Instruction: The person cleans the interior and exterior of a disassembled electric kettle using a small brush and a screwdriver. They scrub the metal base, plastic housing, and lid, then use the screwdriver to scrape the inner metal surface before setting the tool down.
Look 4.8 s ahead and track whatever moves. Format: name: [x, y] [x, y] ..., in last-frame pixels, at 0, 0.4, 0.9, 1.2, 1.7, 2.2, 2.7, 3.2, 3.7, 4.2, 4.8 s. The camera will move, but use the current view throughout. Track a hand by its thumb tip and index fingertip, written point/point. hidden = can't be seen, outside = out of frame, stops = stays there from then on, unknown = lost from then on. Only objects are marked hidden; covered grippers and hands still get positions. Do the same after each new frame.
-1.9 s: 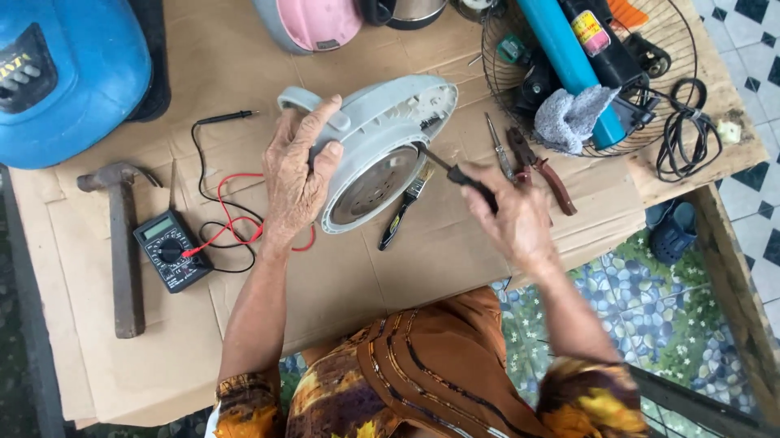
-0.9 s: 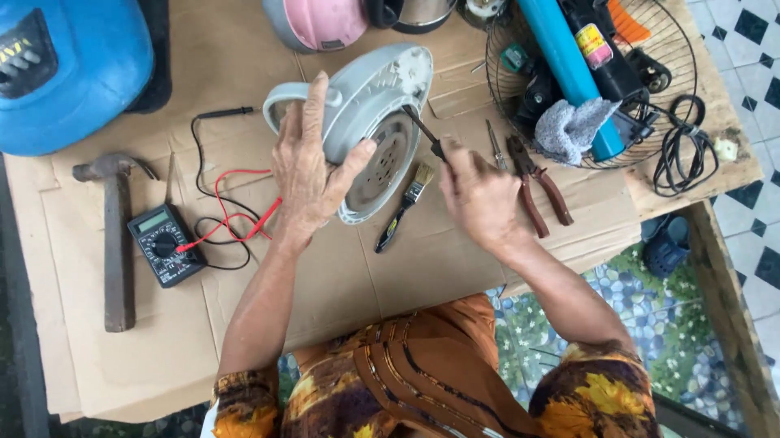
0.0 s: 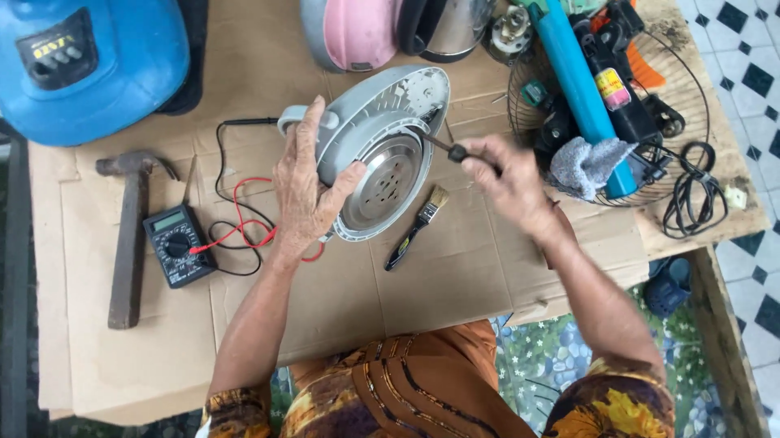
grey kettle lid with metal plate: [372, 151] [386, 150] [385, 151] [384, 154] [391, 157] [378, 156] [384, 150] [374, 145] [374, 146] [368, 130] [375, 128]
black-handled screwdriver: [456, 153] [464, 175] [470, 164] [465, 178] [479, 175] [467, 198] [424, 229] [462, 206] [437, 203] [406, 201] [405, 200]
left hand: [364, 169]/[321, 102] [383, 178]/[337, 108] [381, 186]/[334, 115] [385, 187]/[335, 118] [386, 195]/[344, 121] [361, 190]/[313, 121] [367, 174]/[325, 102] [353, 161]/[311, 93] [355, 160]/[312, 93] [349, 139]/[301, 84] [356, 137]/[308, 85]
right hand: [461, 164]/[461, 146] [473, 185]/[468, 176] [483, 166]/[474, 160] [472, 192]/[473, 176] [488, 180]/[480, 170] [477, 202]/[469, 192] [438, 219]/[440, 226] [470, 209]/[461, 203] [440, 211]/[446, 193] [403, 213]/[406, 213] [399, 208]/[399, 212]

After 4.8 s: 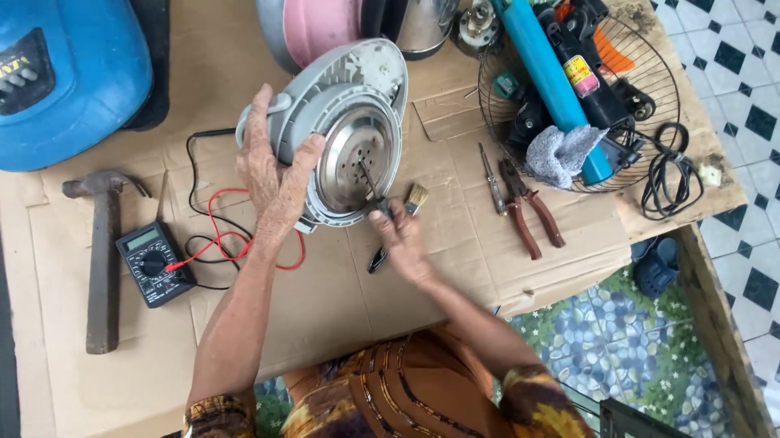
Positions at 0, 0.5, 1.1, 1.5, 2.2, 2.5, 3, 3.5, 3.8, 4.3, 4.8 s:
grey kettle lid with metal plate: [338, 131] [338, 140] [365, 153] [374, 159] [366, 158] [365, 159] [374, 167] [354, 160] [346, 164] [338, 144] [346, 149]
black-handled screwdriver: [380, 202] [378, 206] [424, 188] [427, 190] [422, 173] [413, 135] [408, 143] [401, 151] [387, 155] [383, 173] [390, 169]
left hand: [318, 142]/[265, 92] [325, 149]/[272, 92] [352, 164]/[320, 91] [362, 172]/[338, 98] [358, 179]/[320, 102] [350, 169]/[315, 99] [371, 164]/[339, 94] [348, 161]/[313, 90] [344, 164]/[304, 93] [320, 148]/[277, 92] [335, 152]/[296, 101]
right hand: [374, 210]/[375, 214] [374, 210]/[374, 222] [425, 193]/[455, 197] [429, 196]/[430, 190] [420, 168]/[427, 149] [446, 62]/[433, 79] [373, 107]/[372, 120] [412, 60]/[414, 93] [391, 59]/[391, 89] [414, 116]/[403, 140] [428, 89]/[420, 116]

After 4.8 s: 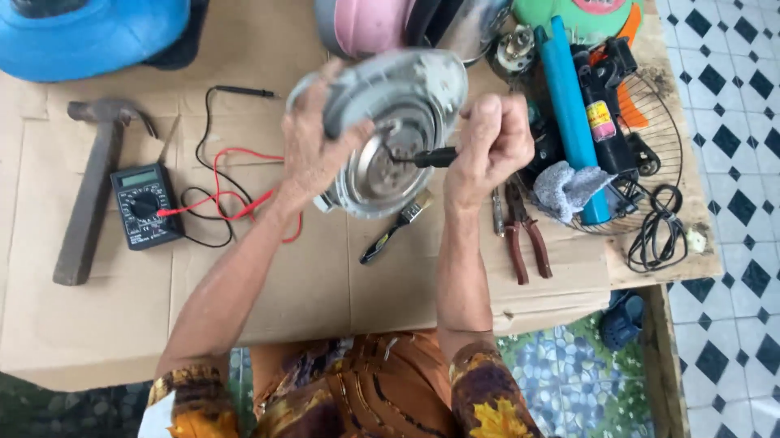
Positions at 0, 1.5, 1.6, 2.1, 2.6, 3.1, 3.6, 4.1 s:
grey kettle lid with metal plate: [384, 131] [410, 148] [410, 148] [419, 167] [419, 167] [408, 160] [401, 152] [400, 148]
black-handled screwdriver: [431, 158] [441, 218] [439, 218] [464, 209] [475, 188] [486, 195] [446, 220] [405, 235]
left hand: [373, 132]/[347, 73] [395, 152]/[365, 86] [389, 151]/[360, 87] [399, 177]/[384, 105] [401, 179]/[386, 106] [388, 168]/[365, 96] [379, 156]/[350, 91] [383, 156]/[339, 100]
right hand: [492, 88]/[471, 114] [446, 231]/[453, 216] [444, 231]/[451, 216] [473, 222]/[476, 202] [491, 180]/[497, 170] [546, 173]/[536, 187] [453, 238]/[478, 232] [376, 262]/[389, 258]

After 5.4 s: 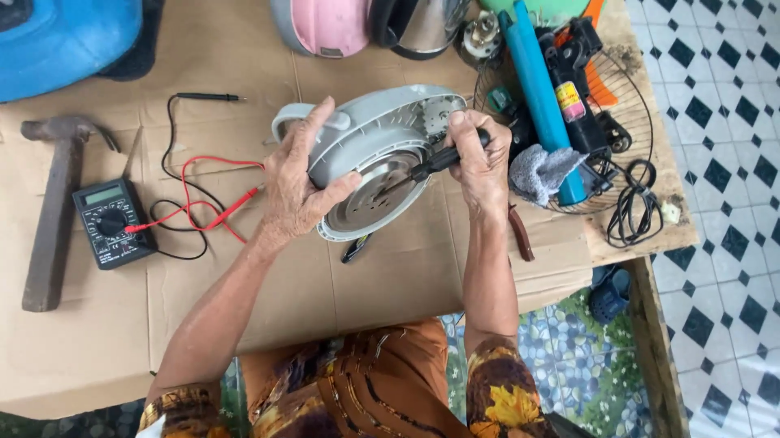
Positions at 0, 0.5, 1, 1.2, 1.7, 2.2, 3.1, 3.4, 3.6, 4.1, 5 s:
grey kettle lid with metal plate: [373, 156] [376, 156] [381, 165] [383, 167] [370, 165] [374, 164] [355, 144] [359, 147] [359, 148] [351, 147] [344, 140]
black-handled screwdriver: [427, 168] [415, 185] [421, 198] [410, 186] [390, 170] [435, 212] [372, 242] [377, 238] [410, 228] [407, 237] [377, 230]
left hand: [361, 179]/[327, 104] [368, 182]/[333, 106] [380, 196]/[348, 117] [383, 200]/[350, 116] [364, 188]/[332, 112] [359, 182]/[322, 110] [334, 163]/[283, 104] [341, 169]/[290, 108] [335, 169]/[285, 106] [323, 165]/[273, 105] [315, 161]/[265, 106]
right hand: [457, 112]/[448, 140] [419, 157]/[426, 160] [434, 169]/[435, 176] [407, 150]/[411, 170] [398, 129]/[404, 156] [498, 199]/[480, 217] [353, 272]/[355, 268] [352, 279]/[359, 263] [425, 258]/[426, 241] [421, 271]/[429, 256] [378, 253]/[384, 231]

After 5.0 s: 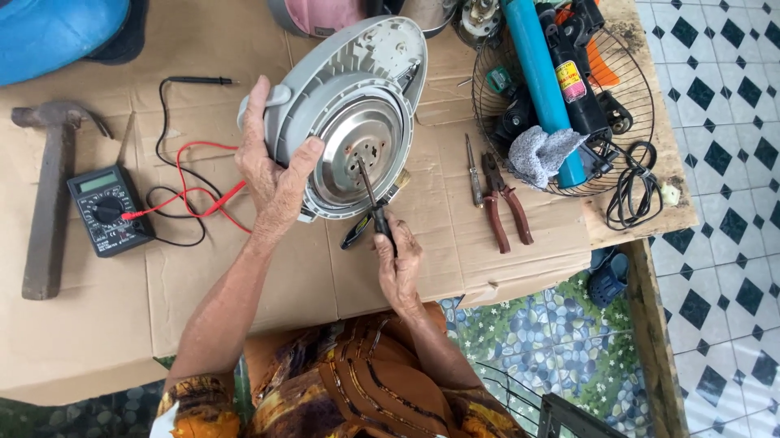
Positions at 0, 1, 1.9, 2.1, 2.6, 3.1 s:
grey kettle lid with metal plate: [344, 119] [338, 109] [341, 116] [341, 113] [348, 108] [353, 107]
black-handled screwdriver: [378, 213] [393, 222] [401, 216] [425, 228] [459, 226] [469, 210]
small black-handled paintbrush: [369, 215] [369, 215] [369, 215] [394, 219] [416, 223] [415, 218]
left hand: [315, 140]/[261, 84] [320, 153]/[264, 83] [328, 164]/[280, 94] [330, 158]/[284, 88] [336, 146]/[295, 73] [344, 159]/[303, 84]
right hand: [379, 236]/[385, 214] [405, 239]/[414, 225] [411, 222]/[410, 213] [437, 231]/[435, 224] [462, 251]/[455, 236] [423, 251]/[429, 232]

